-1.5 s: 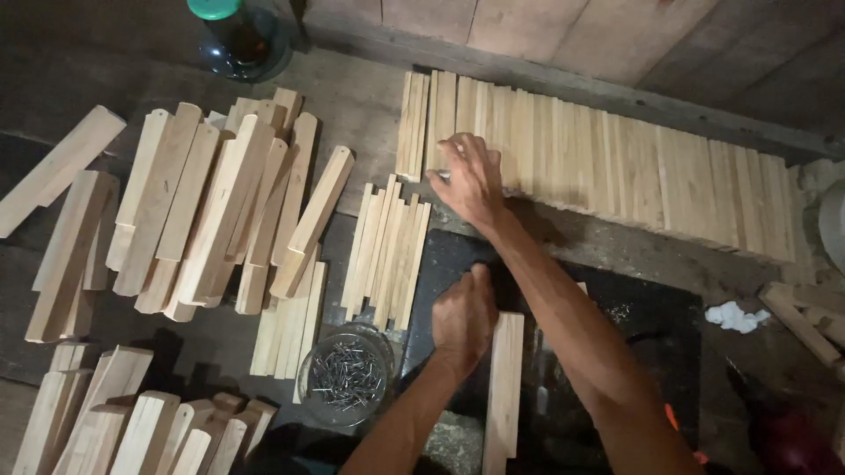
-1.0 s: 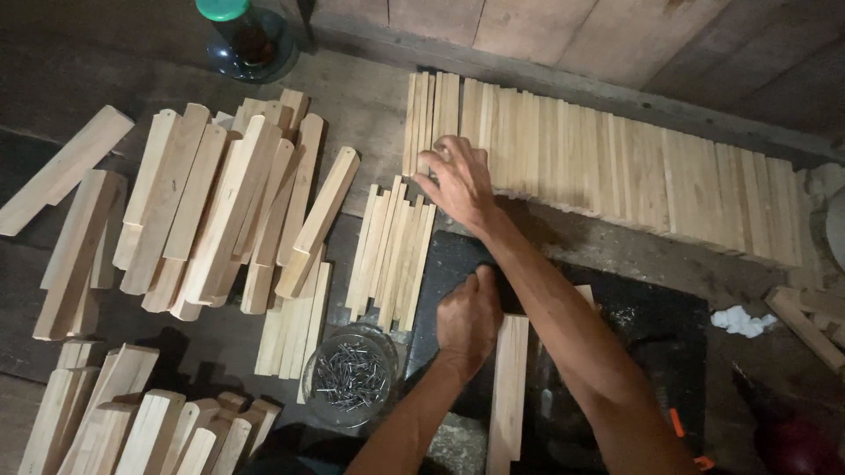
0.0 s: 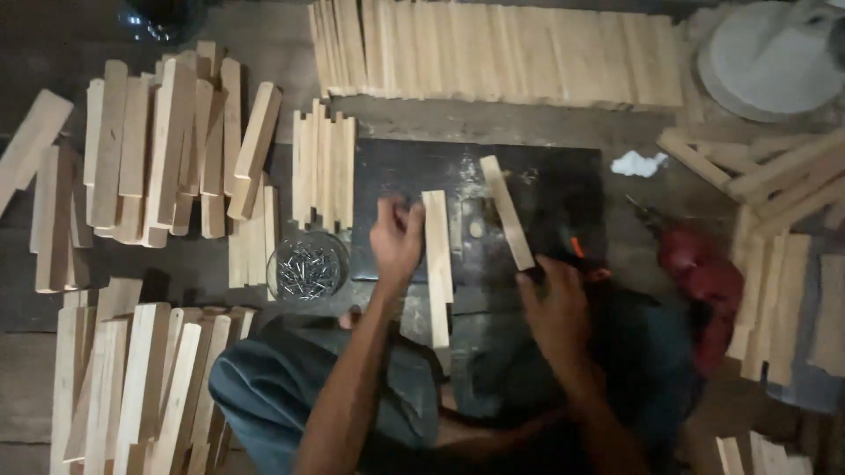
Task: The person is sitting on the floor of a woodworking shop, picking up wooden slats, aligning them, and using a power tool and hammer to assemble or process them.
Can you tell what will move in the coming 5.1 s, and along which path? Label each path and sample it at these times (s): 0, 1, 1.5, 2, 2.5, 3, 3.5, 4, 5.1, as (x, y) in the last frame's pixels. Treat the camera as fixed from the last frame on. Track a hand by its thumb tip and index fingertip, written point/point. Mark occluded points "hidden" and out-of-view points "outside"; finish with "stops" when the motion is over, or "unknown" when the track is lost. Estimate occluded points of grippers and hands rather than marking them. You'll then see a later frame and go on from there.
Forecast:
hinged pair of wooden bars: (438, 267) (419, 285) (419, 287) (416, 271) (444, 310) (448, 315) (450, 316) (446, 313) (447, 307)
thin flat wooden slat: (506, 212) (429, 248) (425, 244) (422, 233) (412, 268) (419, 275) stops
left hand: (420, 207)/(405, 206) (413, 307)/(416, 295) (414, 309)/(415, 297) (444, 274)/(394, 260) (415, 309)/(416, 271) (423, 316)/(426, 272) (427, 311)/(433, 279) (443, 312)/(440, 283) (443, 317)/(439, 292)
right hand: (519, 279)/(537, 259) (455, 302)/(449, 287) (442, 303)/(445, 285) (441, 303)/(444, 285) (461, 334)/(459, 300) (464, 342)/(468, 305) (464, 340)/(470, 306) (462, 335)/(468, 304) (465, 338)/(458, 323)

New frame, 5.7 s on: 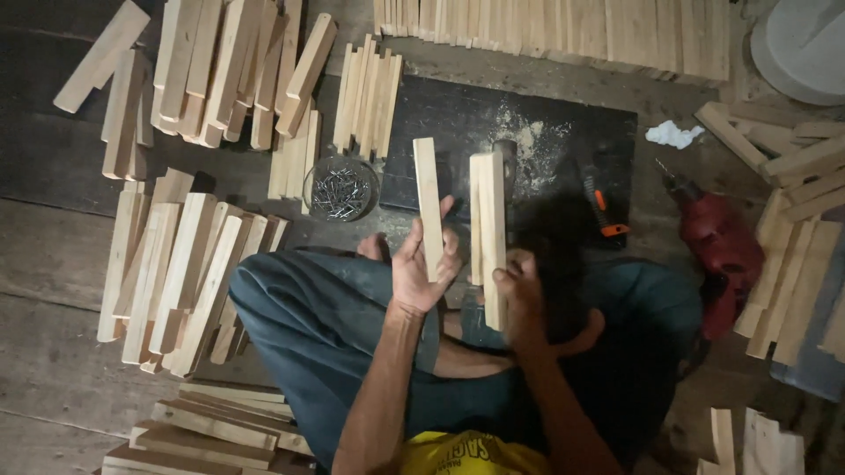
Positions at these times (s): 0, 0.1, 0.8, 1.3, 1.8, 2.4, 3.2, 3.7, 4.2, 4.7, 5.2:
hinged pair of wooden bars: (490, 237) (489, 239) (484, 243) (474, 250) (475, 250) (476, 248) (476, 249) (473, 250) (472, 249) (495, 253) (500, 321)
thin flat wooden slat: (428, 208) (428, 210) (466, 220) (459, 223) (460, 223) (461, 223) (461, 223) (458, 226) (458, 216) (478, 222) (509, 244)
left hand: (414, 218)/(449, 198) (413, 220)/(450, 199) (467, 238)/(469, 221) (470, 237)/(473, 232) (474, 237)/(476, 234) (471, 238)/(474, 234) (472, 239)/(467, 217) (469, 240)/(469, 233) (463, 223)/(467, 236) (487, 230)/(491, 242) (493, 299)/(511, 304)
right hand: (497, 272)/(507, 257) (493, 275)/(505, 255) (477, 267)/(491, 235) (474, 268)/(487, 241) (476, 268)/(489, 243) (477, 268)/(491, 242) (476, 268)/(491, 242) (473, 269)/(489, 244) (470, 270)/(487, 243) (497, 247)/(502, 260) (536, 274)/(526, 256)

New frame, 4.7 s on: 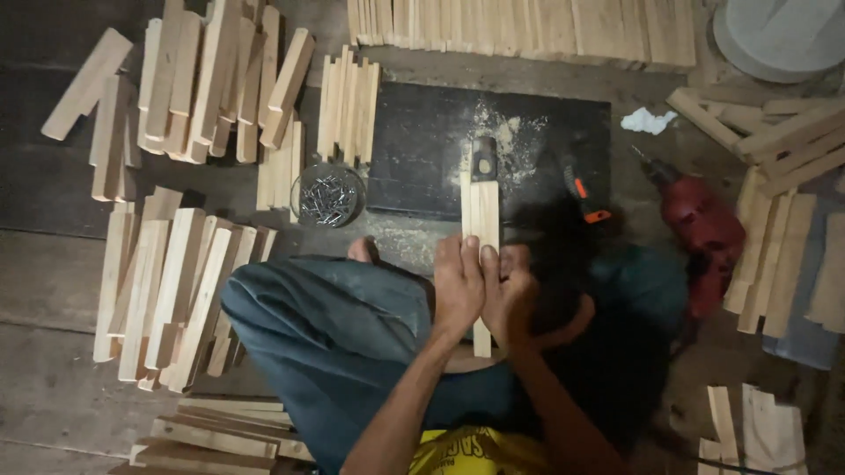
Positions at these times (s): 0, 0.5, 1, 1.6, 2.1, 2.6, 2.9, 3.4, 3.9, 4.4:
hinged pair of wooden bars: (485, 257) (493, 324) (477, 370) (475, 395) (453, 307) (452, 244) (456, 251) (462, 248) (450, 248) (441, 261)
thin flat wooden slat: (466, 227) (498, 248) (512, 292) (506, 360) (478, 248) (467, 196) (474, 199) (477, 200) (462, 210) (468, 215)
red electric drill: (702, 227) (702, 227) (702, 227) (702, 227) (702, 227) (705, 245) (709, 248) (696, 209) (597, 212) (615, 337)
left hand: (474, 236)/(480, 247) (484, 304)/(502, 307) (488, 335)/(495, 320) (481, 355)/(505, 354) (475, 265)/(463, 274) (464, 208)/(449, 224) (468, 214)/(453, 232) (473, 212)/(456, 231) (454, 198)/(444, 208) (447, 218)/(468, 204)
right hand: (486, 251)/(493, 263) (527, 276)/(517, 258) (496, 307)/(519, 293) (517, 346)/(490, 319) (628, 300)/(651, 299) (723, 298)/(695, 284) (751, 281)/(727, 266) (748, 286)/(762, 227) (647, 244)/(615, 255) (658, 409)/(634, 411)

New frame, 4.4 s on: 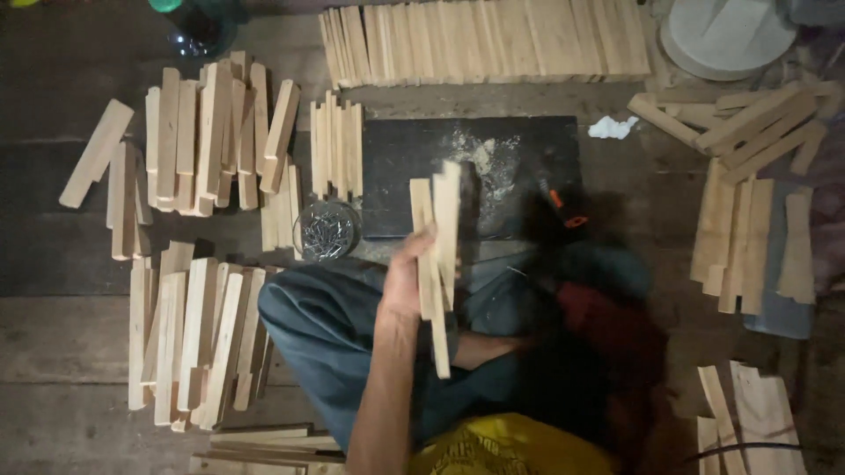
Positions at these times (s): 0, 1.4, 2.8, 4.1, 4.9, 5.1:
hinged pair of wooden bars: (432, 274) (500, 369) stops
thin flat wooden slat: (449, 231) (534, 346) (543, 328) stops
left hand: (431, 235)/(448, 222) (512, 340)/(525, 342) (522, 347)/(531, 338) (518, 343)/(528, 345) (521, 345)/(529, 343) (515, 341)/(523, 340)
right hand: (660, 393)/(639, 399) (555, 328)/(555, 285) (570, 331)/(558, 277) (559, 326)/(557, 270) (560, 329)/(554, 279) (559, 327)/(548, 279)

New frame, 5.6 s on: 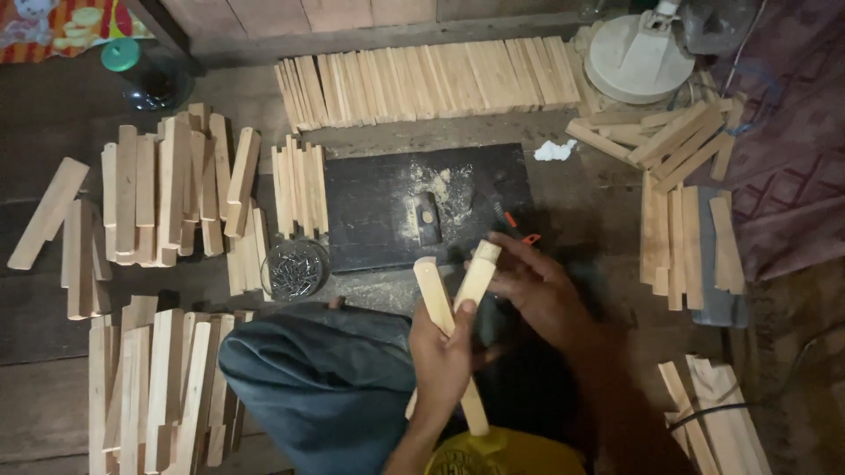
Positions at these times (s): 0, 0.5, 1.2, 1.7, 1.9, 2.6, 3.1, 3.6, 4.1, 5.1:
hinged pair of wooden bars: (450, 346) (423, 313) (408, 296) (410, 297) (409, 297) (429, 286) (421, 322) (432, 340) (427, 355) (405, 284)
thin flat wooden slat: (473, 286) (424, 252) (418, 261) (420, 263) (419, 263) (446, 252) (451, 275) (453, 276) (458, 312) (417, 238)
red electric drill: hidden (565, 324) (565, 324) (565, 324) (565, 324) (565, 324) (565, 324) (565, 324) (565, 324) (561, 353)
left hand: (467, 309)/(456, 302) (412, 262)/(402, 243) (412, 254)/(416, 244) (417, 258)/(415, 246) (416, 257)/(415, 247) (456, 294)/(440, 284) (411, 277)/(422, 290) (443, 307)/(448, 304) (436, 321)/(449, 322) (413, 249)/(413, 271)
right hand: (503, 284)/(490, 238) (436, 330)/(445, 282) (436, 327)/(438, 303) (440, 328)/(438, 306) (434, 328)/(434, 309) (443, 268)/(451, 257) (446, 277)/(458, 266) (463, 286)/(465, 267) (472, 294)/(454, 268) (576, 383)/(576, 347)

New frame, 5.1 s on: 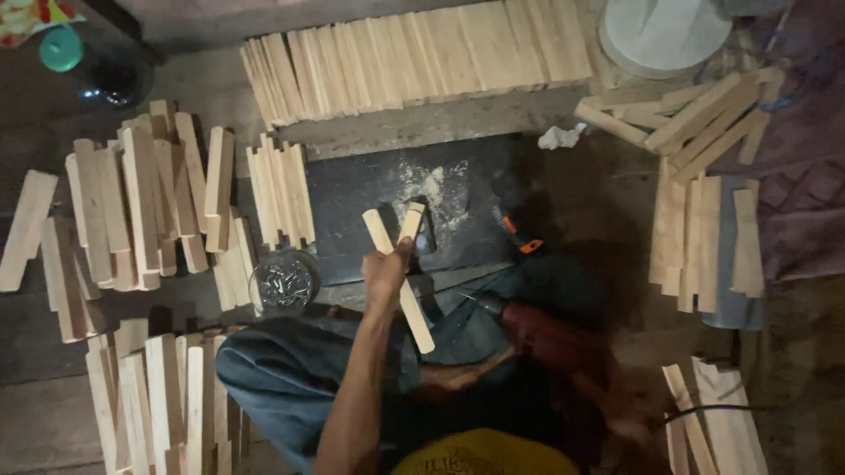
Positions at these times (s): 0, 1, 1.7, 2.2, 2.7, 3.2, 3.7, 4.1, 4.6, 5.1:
hinged pair of wooden bars: (397, 280) (414, 286) (415, 286) (415, 287) (416, 288) (416, 287) (427, 287) (424, 284) (413, 286) (414, 281)
thin flat wooden slat: (409, 230) (422, 237) (422, 236) (422, 235) (424, 237) (425, 238) (432, 237) (430, 233) (420, 235) (416, 232)
red electric drill: (561, 346) (478, 239) (465, 236) (466, 236) (461, 232) (451, 233) (453, 234) (506, 248) (629, 261) (620, 228)
left hand: (405, 242)/(405, 265) (419, 249)/(414, 266) (417, 249)/(415, 266) (419, 249)/(414, 264) (422, 252)/(418, 269) (421, 250)/(420, 266) (431, 249)/(424, 265) (427, 247)/(419, 266) (416, 251)/(410, 271) (413, 250)/(410, 267)
right hand: (576, 380)/(577, 340) (486, 283)/(484, 200) (470, 275)/(469, 200) (470, 275)/(472, 199) (463, 275)/(468, 198) (453, 271)/(456, 194) (439, 262)/(462, 197) (532, 286)/(522, 188) (673, 275)/(640, 268) (649, 246)/(650, 234)

